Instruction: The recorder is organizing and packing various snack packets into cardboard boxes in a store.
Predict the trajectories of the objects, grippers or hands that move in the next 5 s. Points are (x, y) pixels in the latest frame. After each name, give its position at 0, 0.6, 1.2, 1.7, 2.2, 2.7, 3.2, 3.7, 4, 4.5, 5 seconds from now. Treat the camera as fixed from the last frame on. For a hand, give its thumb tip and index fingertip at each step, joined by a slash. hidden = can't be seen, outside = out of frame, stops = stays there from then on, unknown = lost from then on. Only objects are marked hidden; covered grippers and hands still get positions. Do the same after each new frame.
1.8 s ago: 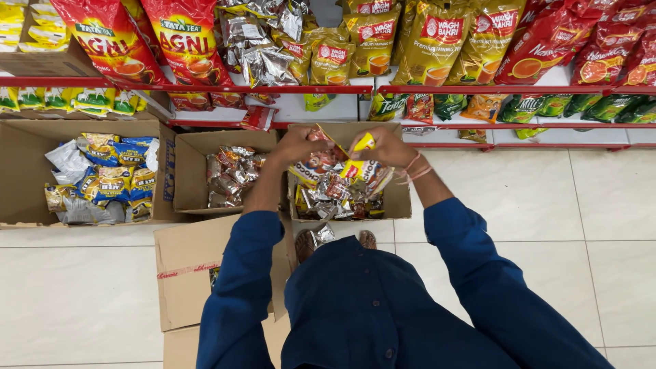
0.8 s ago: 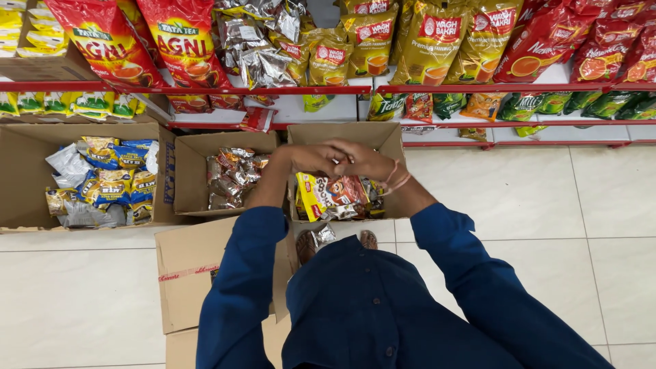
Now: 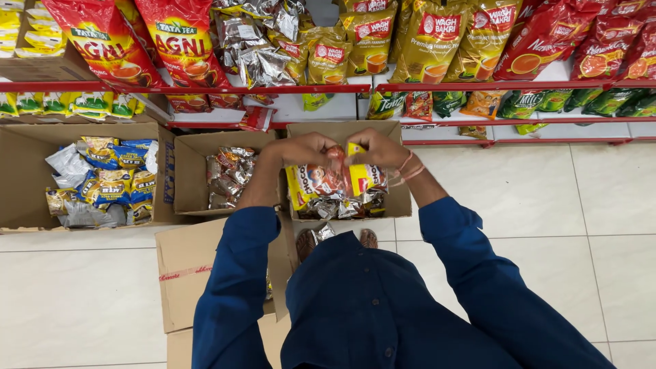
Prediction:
yellow and brown Chocos packet strip: (336, 177) (339, 175) (350, 172) (334, 188) (334, 187) (335, 180) (331, 185) (339, 173) (365, 167) (333, 189) (339, 191)
left hand: (339, 166)/(342, 167) (326, 169)/(331, 162) (345, 144)/(334, 137) (347, 167)/(353, 163) (337, 165)/(336, 172) (336, 158)/(338, 165) (331, 190)/(322, 182) (322, 167)/(318, 158) (323, 148)/(322, 147) (347, 160)/(351, 161) (338, 168)/(338, 173)
right hand: (345, 159)/(348, 159) (349, 166)/(347, 166) (342, 160)/(338, 158) (335, 173)/(322, 138) (341, 163)/(350, 170) (347, 153)/(349, 158) (340, 184)/(341, 171) (349, 161)/(348, 162) (353, 153)/(351, 154) (325, 179)/(320, 174) (345, 170)/(346, 177)

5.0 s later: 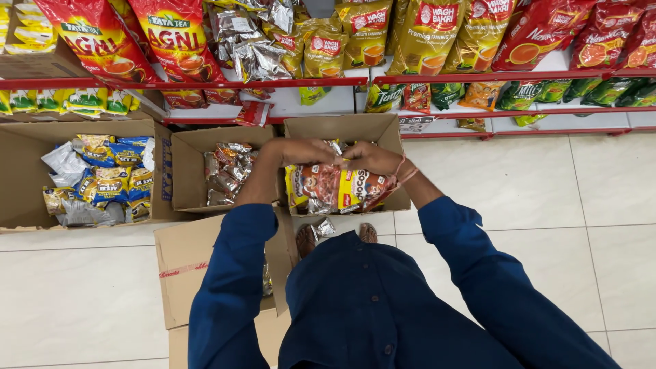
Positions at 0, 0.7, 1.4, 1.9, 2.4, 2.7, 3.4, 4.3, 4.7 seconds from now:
yellow and brown Chocos packet strip: (336, 187) (332, 183) (336, 179) (338, 170) (345, 156) (361, 154) hidden hidden hidden
left hand: (335, 163)/(335, 168) (337, 179)/(333, 170) (337, 179)/(333, 173) (331, 170)/(332, 164) (331, 155)/(330, 145) (329, 148)/(325, 130) (349, 161)/(346, 128) (339, 273)/(314, 262) outside
right hand: (342, 165)/(343, 171) (341, 173)/(338, 164) (343, 177)/(341, 166) (350, 163)/(347, 162) (352, 150)/(353, 146) (364, 144)/(364, 143) (351, 160)/(350, 136) (354, 282)/(329, 259) (349, 368)/outside

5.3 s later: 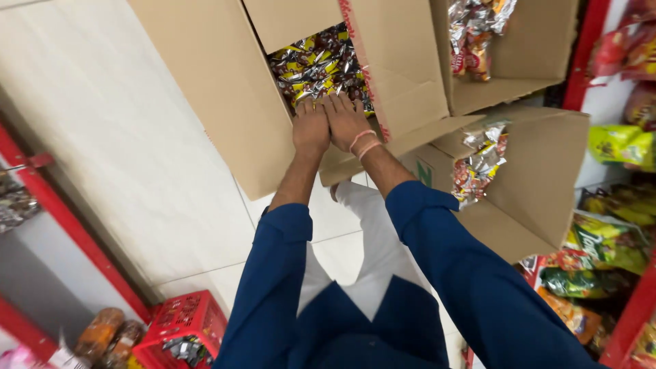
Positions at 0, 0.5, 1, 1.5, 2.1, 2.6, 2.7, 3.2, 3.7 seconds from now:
yellow and brown Chocos packet strip: hidden hidden (319, 78) (347, 111) (418, 41) (536, 56) (560, 42) (578, 29) (601, 104)
left hand: (321, 120)/(317, 103) (323, 108)/(321, 103) (322, 103)/(322, 99) (358, 88)/(353, 90) (398, 19)/(381, 3) outside outside outside (594, 119)/(606, 75)
right hand: (333, 126)/(326, 96) (330, 114)/(325, 99) (333, 109)/(331, 96) (355, 90)/(358, 85) (422, 33)/(463, 44) outside (648, 23)/outside (614, 11)/outside unknown

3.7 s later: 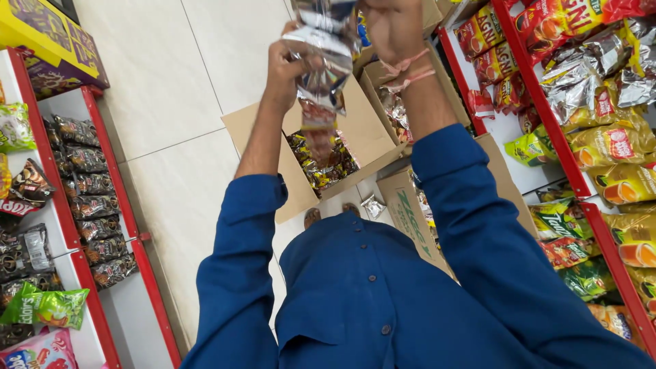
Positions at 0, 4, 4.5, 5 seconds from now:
yellow and brown Chocos packet strip: (324, 64) outside outside (584, 274)

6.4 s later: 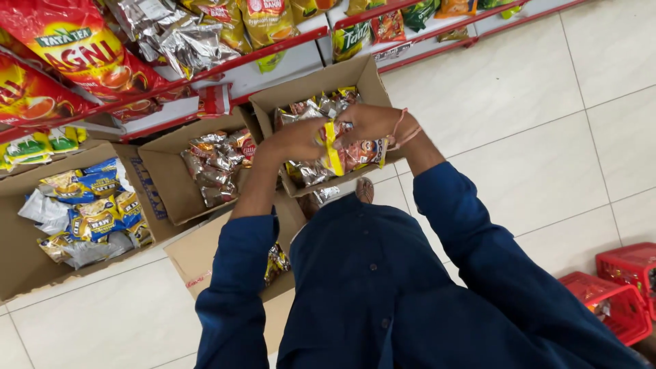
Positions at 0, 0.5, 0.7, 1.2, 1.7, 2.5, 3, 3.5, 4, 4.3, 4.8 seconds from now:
yellow and brown Chocos packet strip: (338, 151) (334, 144) (333, 140) (331, 154) (327, 151) (342, 143) (319, 169) (310, 154) (315, 144) (319, 158) (313, 153)
left hand: (317, 145)/(326, 123) (328, 122)/(333, 124) (329, 117)/(330, 125) (329, 162)/(327, 153) (320, 153)/(317, 147) (322, 100)/(306, 92) (338, 135)/(335, 124) (321, 136)/(320, 132) (320, 125)/(319, 127) (318, 164)/(311, 153) (314, 158)/(316, 145)
right hand: (337, 147)/(340, 140) (332, 120)/(339, 130) (333, 112)/(339, 124) (343, 156)/(347, 147) (339, 141)/(339, 138) (312, 124)/(313, 125) (302, 147)/(301, 120) (320, 131)/(329, 139) (324, 115)/(330, 123) (333, 163)/(338, 148) (326, 155)/(327, 145)

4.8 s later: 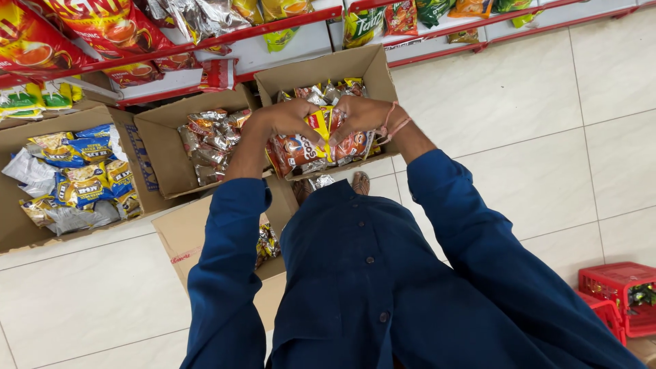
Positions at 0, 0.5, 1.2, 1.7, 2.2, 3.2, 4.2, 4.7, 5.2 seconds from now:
yellow and brown Chocos packet strip: (320, 141) (321, 136) (365, 116) (345, 123) (323, 161) (327, 128) (330, 141) (328, 140) (324, 128)
left hand: (320, 147)/(323, 134) (321, 141)/(325, 126) (295, 117)/(293, 106) (319, 90)/(307, 76) (342, 111)/(337, 99) (332, 104)/(333, 104) (331, 145)/(316, 132) (329, 144)/(318, 129) (329, 125)/(316, 117)
right hand: (333, 144)/(334, 135) (334, 137)/(331, 131) (353, 108)/(353, 106) (319, 89)/(327, 99) (293, 147)/(307, 128) (338, 99)/(343, 111) (338, 139)/(343, 137) (336, 134)/(340, 133) (336, 117)/(337, 117)

